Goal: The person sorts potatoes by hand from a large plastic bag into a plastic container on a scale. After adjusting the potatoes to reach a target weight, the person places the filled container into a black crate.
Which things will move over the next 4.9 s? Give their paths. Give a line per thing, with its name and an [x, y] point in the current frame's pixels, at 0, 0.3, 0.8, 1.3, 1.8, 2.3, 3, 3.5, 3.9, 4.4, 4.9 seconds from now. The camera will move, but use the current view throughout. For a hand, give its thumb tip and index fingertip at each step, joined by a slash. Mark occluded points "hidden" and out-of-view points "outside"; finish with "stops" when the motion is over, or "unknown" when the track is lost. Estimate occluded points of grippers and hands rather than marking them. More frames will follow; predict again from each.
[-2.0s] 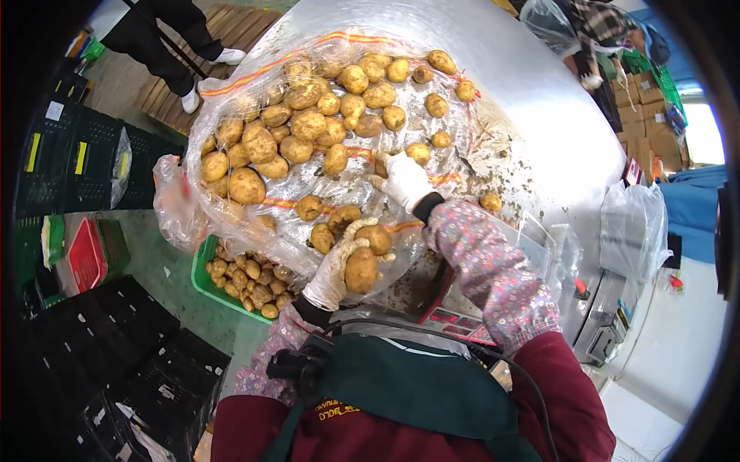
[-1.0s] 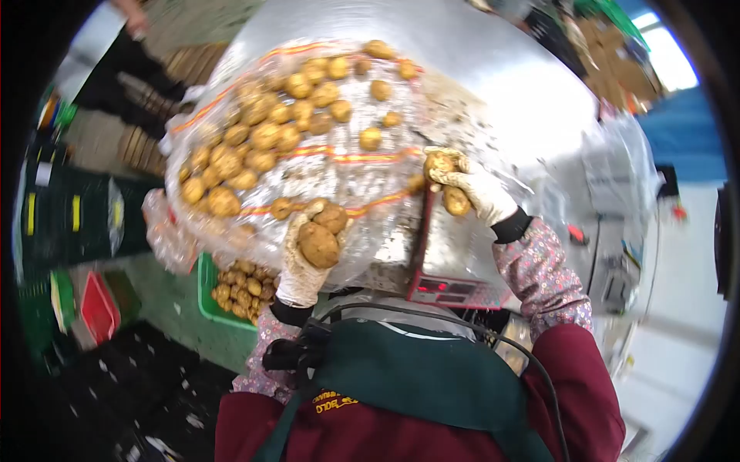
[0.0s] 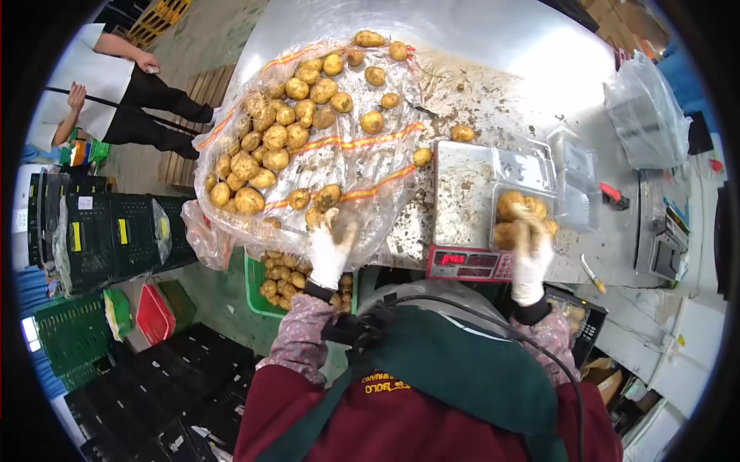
clear plastic clamshell container: [524, 196] [524, 196] [524, 196] [524, 196] [524, 196] [524, 196] [524, 196] [524, 196] [524, 196] [523, 205] [510, 214]
round brown potato: [511, 206] [511, 206] [511, 206] [511, 206] [511, 206] [511, 206] [511, 206] [511, 206] [511, 206] [511, 206] [497, 198]
muddy brown potato: hidden hidden [355, 197] [376, 197] [356, 188] stops
small yellow potato: [422, 156] [422, 156] [422, 156] [407, 157] [384, 173] stops
oval yellow potato: [314, 218] [314, 218] [314, 218] [314, 218] [314, 218] [306, 222] [351, 240] [549, 231] [542, 226] [542, 226] [527, 218]
left hand: [355, 229]/[333, 210] [350, 221]/[342, 209] [313, 210]/[311, 202] [359, 234]/[357, 213] [314, 242]/[307, 233] [319, 228]/[298, 207] [360, 228]/[367, 209] [360, 173]/[353, 148] [436, 165]/[433, 138] [507, 156]/[512, 152] [487, 241]/[485, 236]
right hand: [521, 224]/[519, 213] [395, 256]/[398, 250] [351, 214]/[360, 184] [363, 211]/[375, 175] [354, 206]/[364, 165] [362, 228]/[360, 206] [357, 255]/[348, 210] [532, 229]/[559, 220] [565, 259]/[577, 250] [548, 239]/[556, 225] [552, 253]/[547, 253]

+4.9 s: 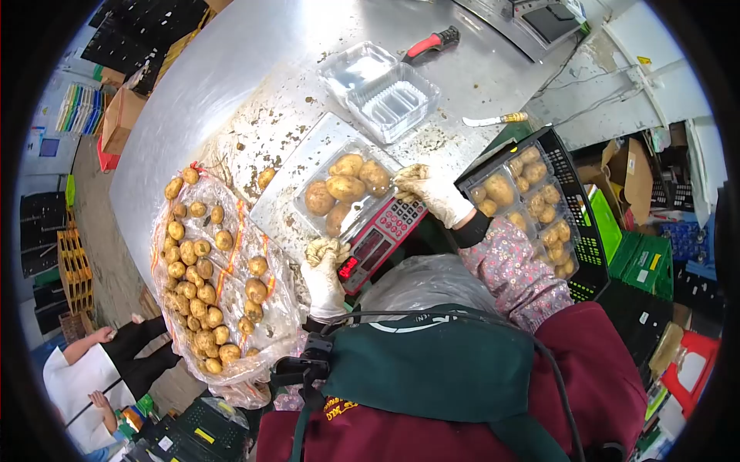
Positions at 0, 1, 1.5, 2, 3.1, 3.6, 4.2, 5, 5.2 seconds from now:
clear plastic clamshell container: [345, 191] [548, 223] [561, 265] [560, 238] hidden hidden hidden hidden hidden
clear plastic clamshell container: [379, 91] [391, 94] [375, 96] [327, 133] [311, 190] [305, 188] stops
large golden potato: hidden hidden hidden hidden [203, 306] [207, 325] [206, 326] [303, 219] [304, 220]
oval brown potato: hidden hidden hidden hidden [185, 328] [185, 328] [185, 328] [201, 330] [208, 333]
left hand: [332, 245]/[329, 242] [419, 106]/[409, 86] [406, 111]/[400, 113] [372, 183]/[372, 164] [220, 296]/[204, 292] [204, 337]/[201, 323] [244, 334]/[243, 334] [202, 328]/[201, 316] [207, 331]/[207, 319]
right hand: [397, 181]/[396, 184] [567, 243]/[563, 233] [576, 276]/[572, 278] [592, 183]/[594, 178] [233, 201]/[225, 200] [204, 316]/[200, 311] [202, 330]/[201, 316] [306, 208]/[310, 198] [231, 271]/[223, 261]

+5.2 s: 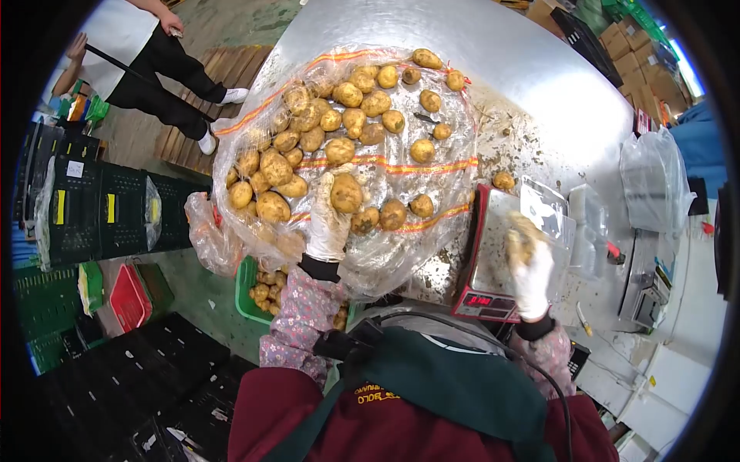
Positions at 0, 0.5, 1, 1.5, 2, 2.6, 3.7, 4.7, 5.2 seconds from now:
oval brown potato: [346, 193] [340, 215] [373, 226] [397, 230] [379, 242] [415, 257] [537, 281] stops
round golden potato: [339, 151] [339, 151] [339, 151] [340, 167] [356, 208] [396, 223] [552, 266] stops
left hand: [335, 185]/[343, 174] [310, 204]/[320, 194] [350, 195]/[350, 181] [338, 162]/[346, 160] [329, 198]/[341, 198] [374, 202]/[371, 194] [400, 198]/[377, 173] [364, 168]/[359, 148] [410, 134]/[408, 117]
right hand: [513, 234]/[516, 219] [361, 197]/[356, 193] [367, 210]/[361, 202] [396, 209]/[386, 207] [359, 222]/[357, 194] [397, 253]/[411, 206] [581, 293]/[591, 285] [446, 282]/[459, 245] [445, 268]/[451, 242]

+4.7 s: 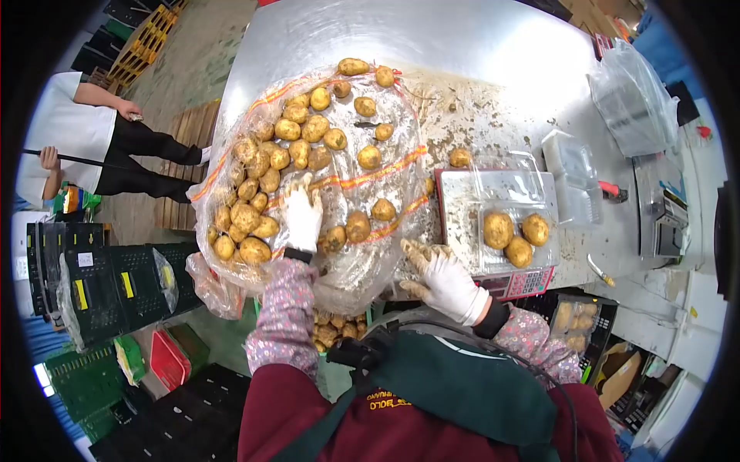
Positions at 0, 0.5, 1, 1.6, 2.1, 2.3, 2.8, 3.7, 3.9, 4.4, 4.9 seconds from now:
clear plastic clamshell container: [515, 214] [515, 214] [515, 214] [515, 214] [515, 214] [515, 214] [526, 226] [532, 236] [546, 252] [569, 323] [555, 325]
large golden potato: [497, 229] [497, 229] [497, 229] [497, 229] [497, 229] [497, 229] [497, 229] [510, 221] [516, 207] [593, 329] hidden
round golden potato: [535, 229] [535, 229] [535, 229] [535, 229] [535, 229] [535, 229] [535, 229] [531, 232] [525, 253] [556, 336] hidden
smooth yellow potato: [335, 139] [346, 139] [369, 211] [541, 224] [525, 223] [525, 223] [525, 223] [531, 221] [531, 228] [580, 337] hidden
left hand: [315, 193]/[304, 178] [351, 146]/[345, 131] [350, 193]/[370, 197] [351, 229]/[341, 211] [443, 200]/[443, 169] [434, 196]/[423, 165] [508, 184]/[515, 179] [502, 256]/[497, 247] [524, 228]/[519, 205] [590, 223]/[592, 204] [586, 216]/[584, 213]
right hand: [406, 281]/[408, 242] [403, 268]/[403, 241] [375, 237]/[383, 193] [535, 226]/[549, 208] [587, 251]/[596, 240] [581, 262]/[589, 251] [567, 262]/[564, 253] [547, 274]/[547, 265] [569, 298]/[561, 290] [584, 347]/[582, 338] [572, 338]/[561, 335]

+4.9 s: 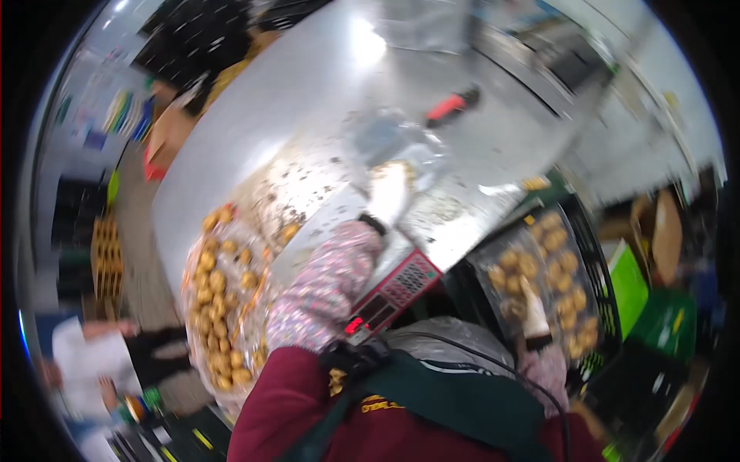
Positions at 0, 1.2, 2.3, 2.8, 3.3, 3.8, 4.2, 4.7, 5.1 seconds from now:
clear plastic clamshell container: [391, 150] hidden [327, 240] stops
large oval potato: hidden hidden [228, 293] [225, 334] [233, 351] [229, 359] [241, 354] [248, 351] [244, 328]
knobbly potato: hidden hidden [226, 352] [219, 349] [219, 349] [219, 349] [219, 349] [227, 337] [233, 337]
left hand: [407, 178]/[407, 175] [222, 319]/[221, 321] [232, 363]/[232, 356] [219, 346]/[215, 339] [221, 369]/[222, 353] [219, 374]/[210, 368] [226, 368]/[229, 361] [233, 331]/[226, 332] [241, 342]/[224, 336]
right hand: [524, 283]/[513, 287] [218, 287]/[220, 279] [225, 313]/[213, 287] [218, 353]/[202, 338] [209, 325]/[220, 322] [212, 359]/[218, 361] [225, 366]/[228, 362] [230, 350]/[231, 350] [228, 320]/[226, 327]

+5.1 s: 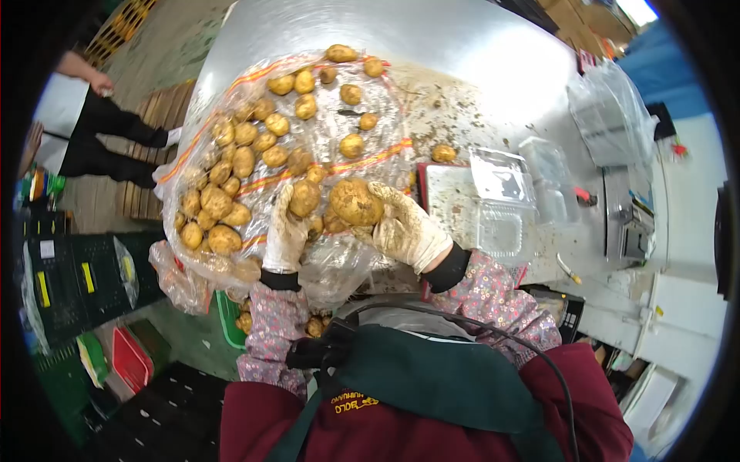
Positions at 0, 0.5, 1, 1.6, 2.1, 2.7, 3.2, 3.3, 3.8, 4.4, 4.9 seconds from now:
large oval potato: [355, 202] [532, 230] [510, 242] stops
knobbly potato: [305, 196] [509, 243] [490, 236] stops
dull brown potato: [298, 161] [298, 161] [298, 161] [298, 161] [296, 161] [276, 188] [250, 238] [250, 242] [247, 281] [238, 336] hidden
round muddy potato: hidden hidden hidden [291, 160] [269, 157] [268, 188] [269, 236] [266, 243] [266, 272] [282, 265] [323, 228]
left hand: [311, 210]/[292, 185] [517, 256]/[518, 224] [449, 229]/[449, 212] [330, 269]/[318, 251] [301, 162]/[277, 146] [275, 191]/[277, 177] [221, 262]/[259, 218] [219, 268]/[257, 220] [218, 305]/[250, 252] [235, 343]/[224, 344] [269, 228]/[251, 210]
right hand: [381, 185]/[352, 185] [538, 236]/[553, 228] [553, 256]/[554, 254] [519, 240]/[521, 239] [395, 248]/[394, 226] [371, 246]/[368, 227] [344, 260]/[339, 252] [336, 252]/[326, 241] [281, 275]/[270, 236] [302, 262]/[289, 249] [342, 208]/[320, 207]

